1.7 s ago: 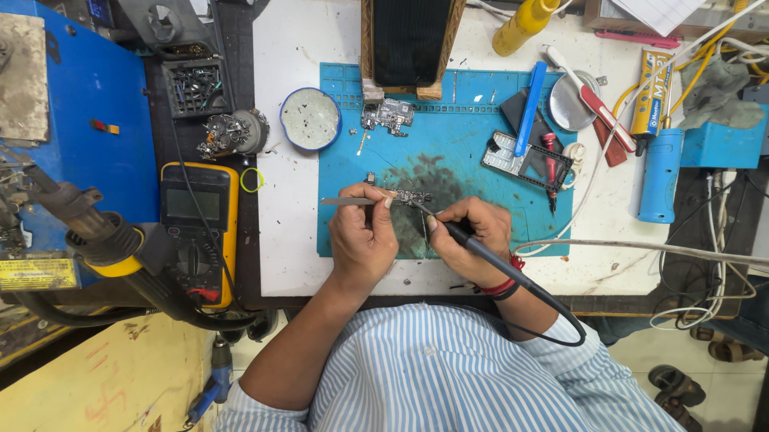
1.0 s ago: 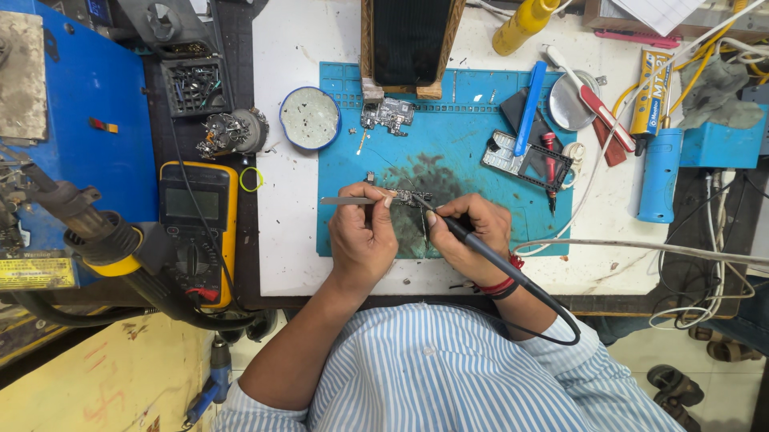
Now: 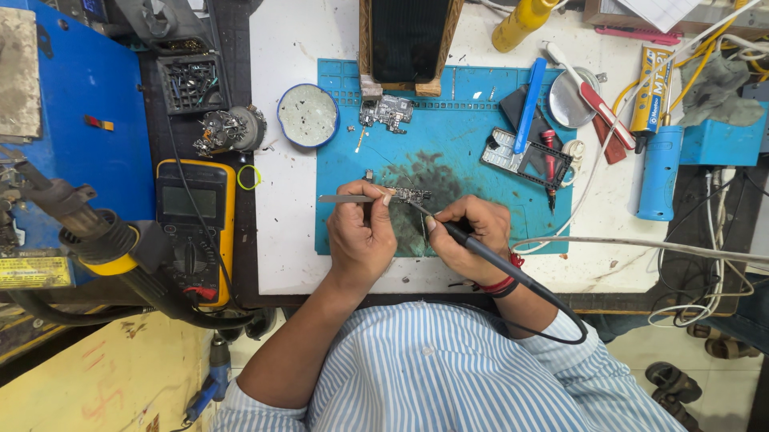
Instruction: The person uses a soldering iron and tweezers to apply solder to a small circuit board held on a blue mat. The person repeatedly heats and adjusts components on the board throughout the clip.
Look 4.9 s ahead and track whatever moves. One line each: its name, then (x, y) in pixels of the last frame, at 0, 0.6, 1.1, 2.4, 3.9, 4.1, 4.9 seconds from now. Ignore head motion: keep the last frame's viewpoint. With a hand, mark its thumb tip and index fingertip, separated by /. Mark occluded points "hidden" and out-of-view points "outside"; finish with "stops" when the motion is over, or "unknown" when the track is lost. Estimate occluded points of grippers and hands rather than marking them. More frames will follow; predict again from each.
black corded soldering iron: (478, 250) (478, 244) (480, 244) (480, 231) (460, 240) (473, 241) (474, 248)
small narrow circuit board: (406, 194) (406, 195) (405, 194) (405, 191) (402, 178) stops
right hand: (431, 219)/(445, 220) (433, 212)/(446, 212) (436, 210)/(448, 211) (442, 198)/(445, 189) (428, 206)/(444, 180) (434, 206)/(445, 196) (431, 216)/(440, 213)

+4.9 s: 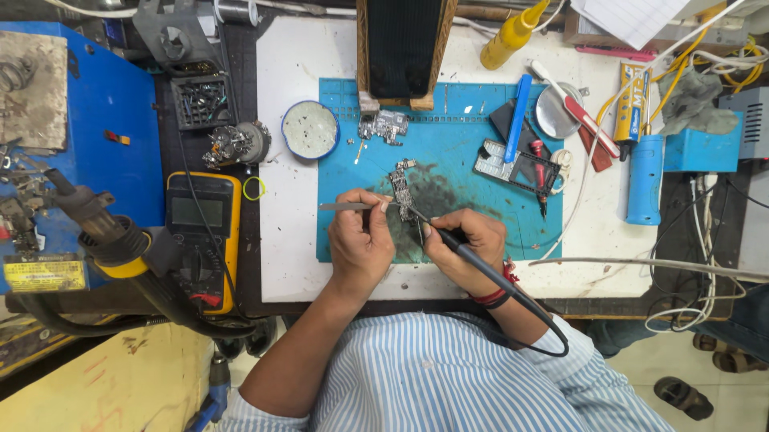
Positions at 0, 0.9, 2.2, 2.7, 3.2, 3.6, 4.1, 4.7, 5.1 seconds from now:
black corded soldering iron: (471, 257) (472, 258) (481, 243) (436, 231) (437, 234) (475, 246) (476, 257) stops
metal tweezers: (356, 206) (355, 207) (342, 208) (330, 212) (330, 208) (360, 213) stops
small narrow circuit board: (401, 191) (400, 191) (400, 190) (402, 189) (392, 209) (414, 207) stops
left hand: (382, 202)/(371, 199) (381, 204)/(370, 201) (371, 207)/(357, 200) (355, 208)/(338, 203) (353, 202)/(339, 196) (385, 210)/(374, 205) stops
right hand: (428, 226)/(437, 223) (427, 227)/(435, 223) (451, 217)/(454, 207) (430, 216)/(411, 185) (413, 214)/(414, 195) (446, 225)/(454, 206) (435, 231)/(444, 227) stops

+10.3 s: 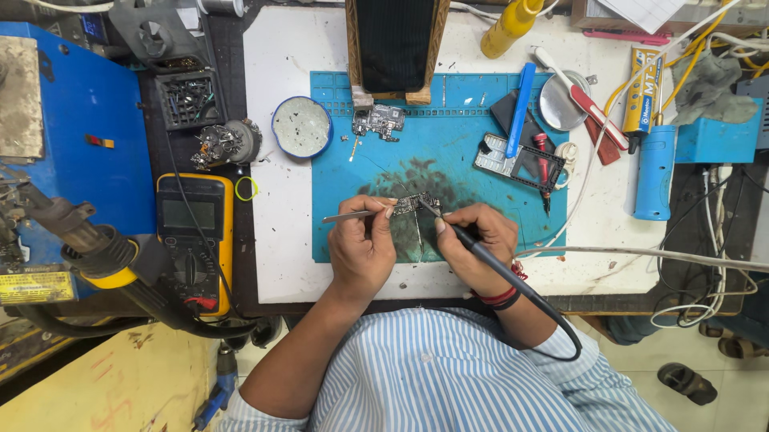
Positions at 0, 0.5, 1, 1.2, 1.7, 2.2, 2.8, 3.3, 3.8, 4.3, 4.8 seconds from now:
right hand: (440, 221)/(449, 219) (442, 222)/(450, 222) (445, 222)/(454, 222) (444, 223)/(454, 223) (443, 223)/(453, 223) (442, 223)/(453, 225) (443, 224)/(453, 225) (441, 225)/(451, 225) (439, 225)/(449, 226) (438, 224)/(447, 225) (440, 214)/(445, 204)

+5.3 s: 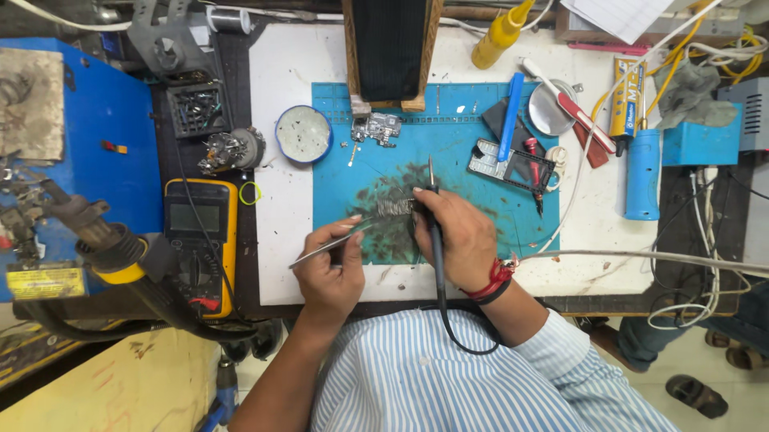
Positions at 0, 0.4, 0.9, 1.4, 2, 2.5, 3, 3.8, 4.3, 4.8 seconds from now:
black corded soldering iron: (436, 240) (476, 237) (479, 256) stops
metal tweezers: (332, 245) (352, 207) (365, 213) stops
small narrow circuit board: (395, 208) (411, 207) stops
left hand: (359, 232)/(347, 225) (383, 203)/(375, 200) (391, 209)/(382, 204) stops
right hand: (419, 217)/(419, 189) (447, 214)/(460, 189) (441, 228)/(449, 225) (440, 230)/(449, 229) stops

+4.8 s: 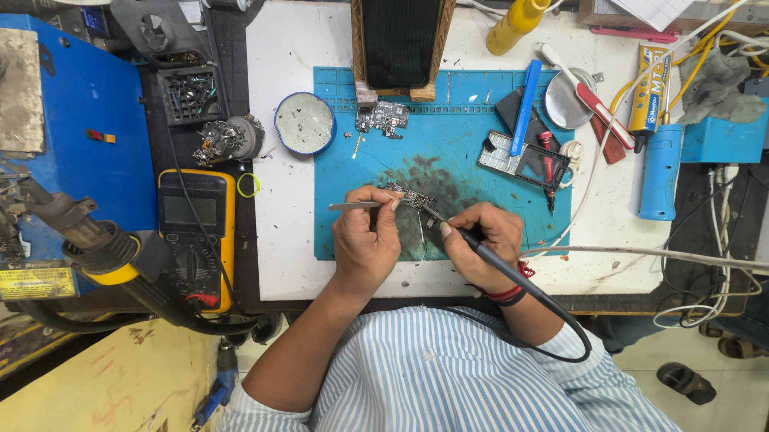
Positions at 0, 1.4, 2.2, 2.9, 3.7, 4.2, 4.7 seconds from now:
black corded soldering iron: (487, 253) (493, 253) (492, 253) (492, 253) (492, 248) (463, 260) (477, 244)
small narrow circuit board: (416, 199) (417, 200) (418, 201) (418, 201) (418, 200) (412, 197) (403, 208)
right hand: (448, 223)/(457, 224) (457, 225)/(467, 223) (454, 226)/(464, 227) (454, 225)/(465, 224) (455, 219)/(466, 216) (430, 230)/(432, 218) (446, 221)/(460, 199)

